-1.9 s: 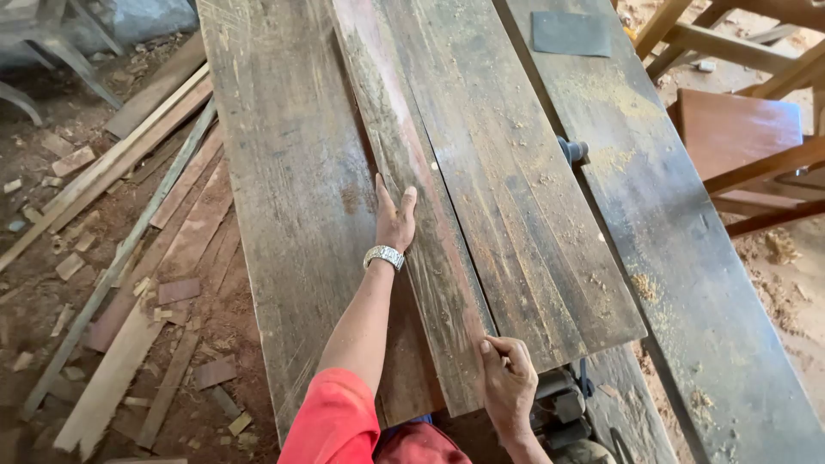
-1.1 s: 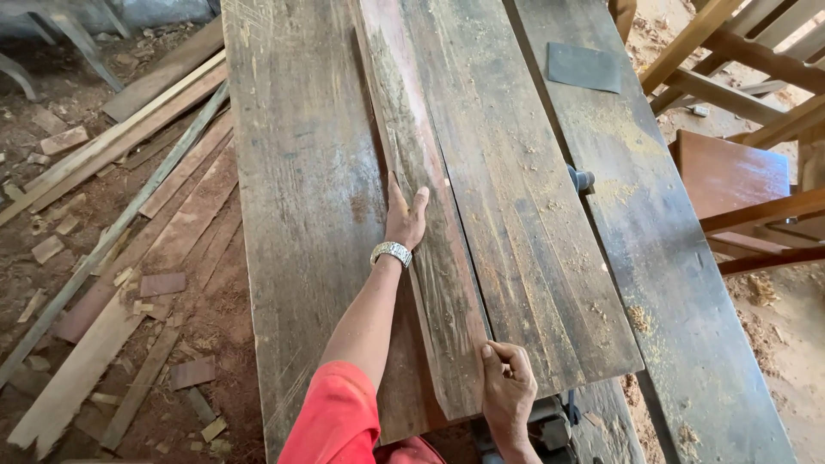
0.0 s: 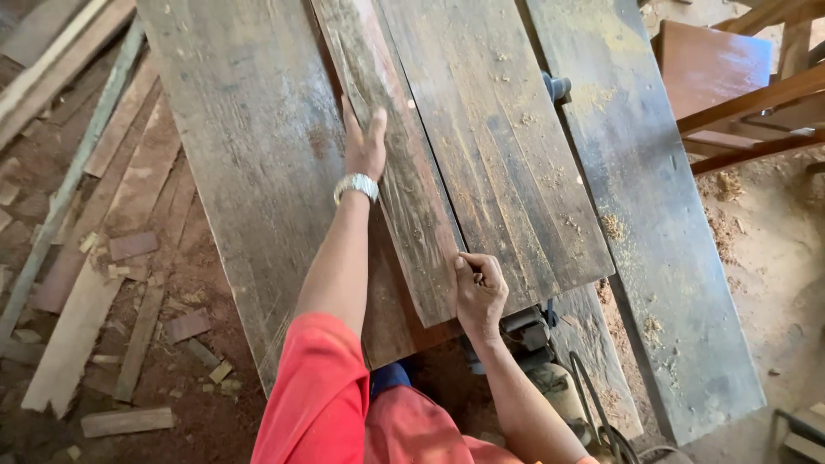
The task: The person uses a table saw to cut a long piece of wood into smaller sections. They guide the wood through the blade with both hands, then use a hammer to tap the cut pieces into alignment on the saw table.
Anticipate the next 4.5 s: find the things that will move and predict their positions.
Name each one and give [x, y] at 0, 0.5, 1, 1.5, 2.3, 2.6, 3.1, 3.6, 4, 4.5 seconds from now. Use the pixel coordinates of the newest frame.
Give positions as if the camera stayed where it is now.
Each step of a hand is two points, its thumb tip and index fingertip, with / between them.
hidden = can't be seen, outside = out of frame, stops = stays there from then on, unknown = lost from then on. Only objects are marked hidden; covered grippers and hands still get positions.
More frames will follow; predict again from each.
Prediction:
long wooden plank: [385, 116] [390, 117] [388, 101] [390, 88] [393, 76] [397, 77] [401, 79] [398, 81] stops
left hand: [382, 110]/[340, 94] [415, 208]/[396, 182] [391, 194]/[373, 167] [416, 221]/[391, 195] [416, 208]/[392, 182] [417, 205]/[393, 179] [416, 203]/[391, 177] [413, 201]/[388, 176] [412, 198]/[389, 173] [411, 195]/[385, 169]
right hand: [461, 259]/[461, 257] [458, 252]/[461, 246] [460, 249]/[464, 243] [457, 235]/[463, 230] [455, 222]/[464, 220] [456, 219]/[460, 208] [455, 219]/[459, 208] [454, 218]/[456, 207] [454, 215]/[456, 204] [451, 211]/[456, 200]

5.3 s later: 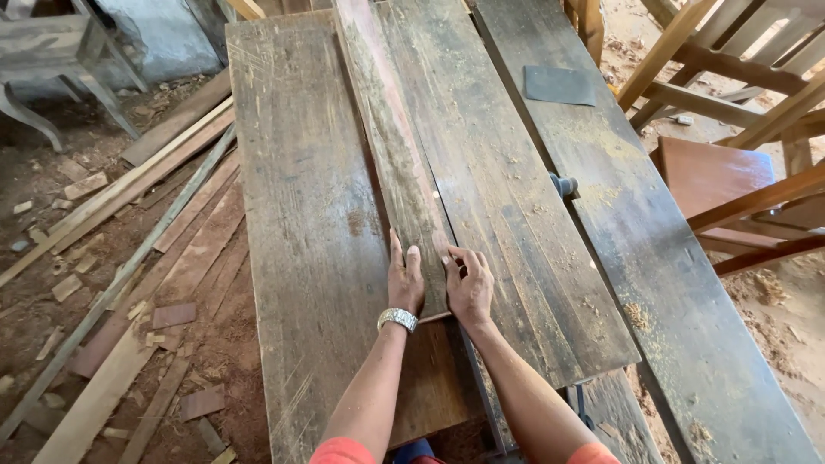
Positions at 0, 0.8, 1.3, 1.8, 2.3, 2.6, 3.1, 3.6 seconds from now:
long wooden plank: [396, 157] [394, 156] [379, 148] [372, 143] [362, 129] [388, 116] [381, 130] [389, 130]
left hand: [413, 247]/[389, 227] [409, 243]/[387, 223] [402, 240]/[382, 223] [404, 253]/[381, 233] [447, 93]/[428, 27] [394, 133]/[388, 98] [335, 71]/[338, 45] [338, 58]/[341, 33]
right hand: [451, 259]/[454, 249] [445, 255]/[447, 245] [383, 131]/[371, 80] [422, 246]/[427, 218] [416, 241]/[423, 211] [430, 233]/[441, 205] [434, 264]/[445, 230] [455, 282]/[464, 251]

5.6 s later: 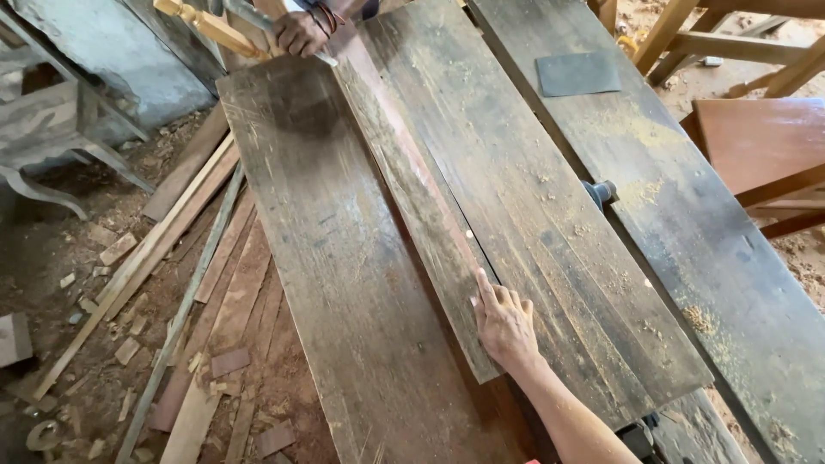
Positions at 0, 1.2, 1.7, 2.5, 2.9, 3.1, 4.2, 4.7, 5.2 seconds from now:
long wooden plank: [418, 196] [404, 190] [402, 190] [400, 190] [399, 182] [398, 176] [400, 161] stops
left hand: [333, 438]/[338, 430] [441, 236]/[400, 232] [440, 234]/[397, 230] [437, 231]/[395, 230] [434, 226]/[392, 225] [431, 222]/[390, 219] [426, 204]/[386, 202] stops
right hand: [475, 304]/[482, 270] [471, 300]/[477, 268] [469, 297]/[476, 265] [468, 296]/[475, 264] [455, 309]/[474, 268] [441, 332]/[464, 273] [435, 308]/[454, 254] stops

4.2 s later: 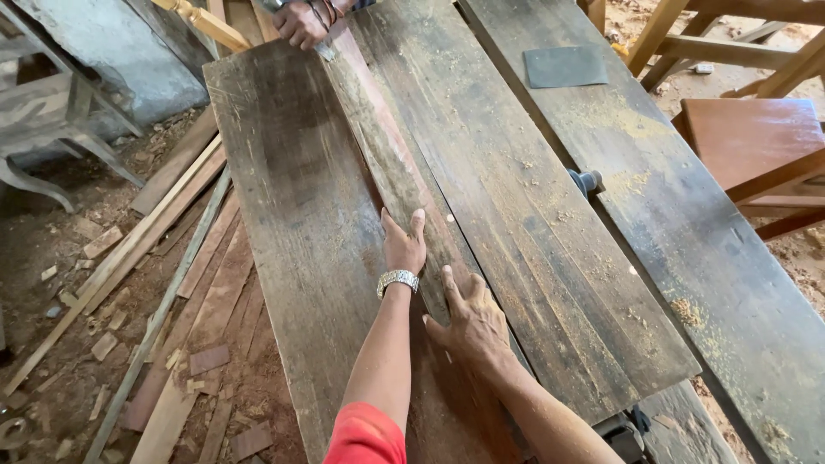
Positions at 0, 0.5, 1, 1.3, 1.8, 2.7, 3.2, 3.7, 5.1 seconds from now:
long wooden plank: [393, 168] [391, 166] [390, 167] [389, 168] [392, 168] [402, 196] [394, 199] [389, 193] [388, 191]
left hand: [420, 212]/[380, 209] [418, 212]/[379, 208] [419, 210]/[379, 208] [417, 209]/[377, 208] [418, 206]/[377, 204] [408, 198]/[365, 196] [403, 192]/[360, 194] [398, 187]/[355, 189] [393, 181]/[351, 182]
right hand: [427, 323]/[448, 266] [426, 322]/[448, 265] [426, 320]/[446, 264] [426, 319]/[446, 263] [431, 315]/[448, 258] [426, 307]/[438, 247] [425, 299]/[434, 240] [422, 294]/[430, 234] [412, 283]/[422, 225]

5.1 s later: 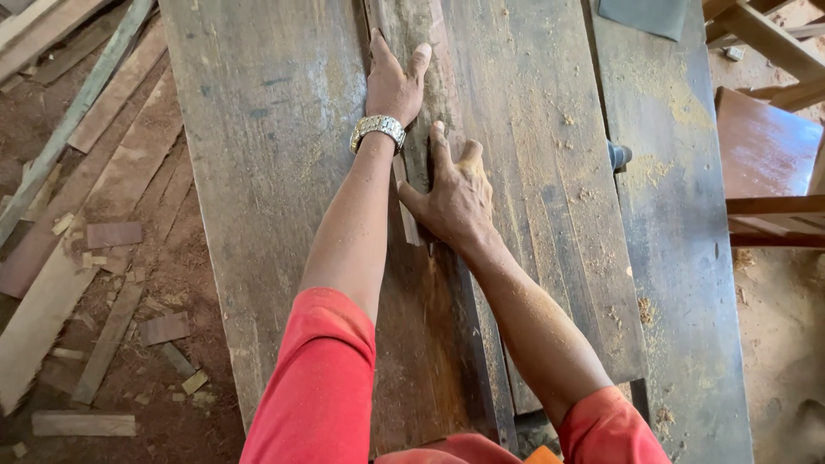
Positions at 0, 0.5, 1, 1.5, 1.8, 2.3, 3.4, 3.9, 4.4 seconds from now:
long wooden plank: [416, 58] [417, 46] [380, 5] outside outside outside [362, 426] [342, 429] [317, 432]
left hand: [425, 48]/[370, 28] [358, 76]/[326, 65] [247, 237]/[198, 219] [240, 225]/[195, 199] [242, 219]/[201, 191] [247, 217]/[215, 194] outside [302, 463]/[367, 457] outside
right hand: [404, 187]/[443, 121] [404, 168]/[445, 104] [376, 102]/[411, 33] [367, 11]/outside [363, 0]/outside [271, 102]/[320, 37] outside unknown

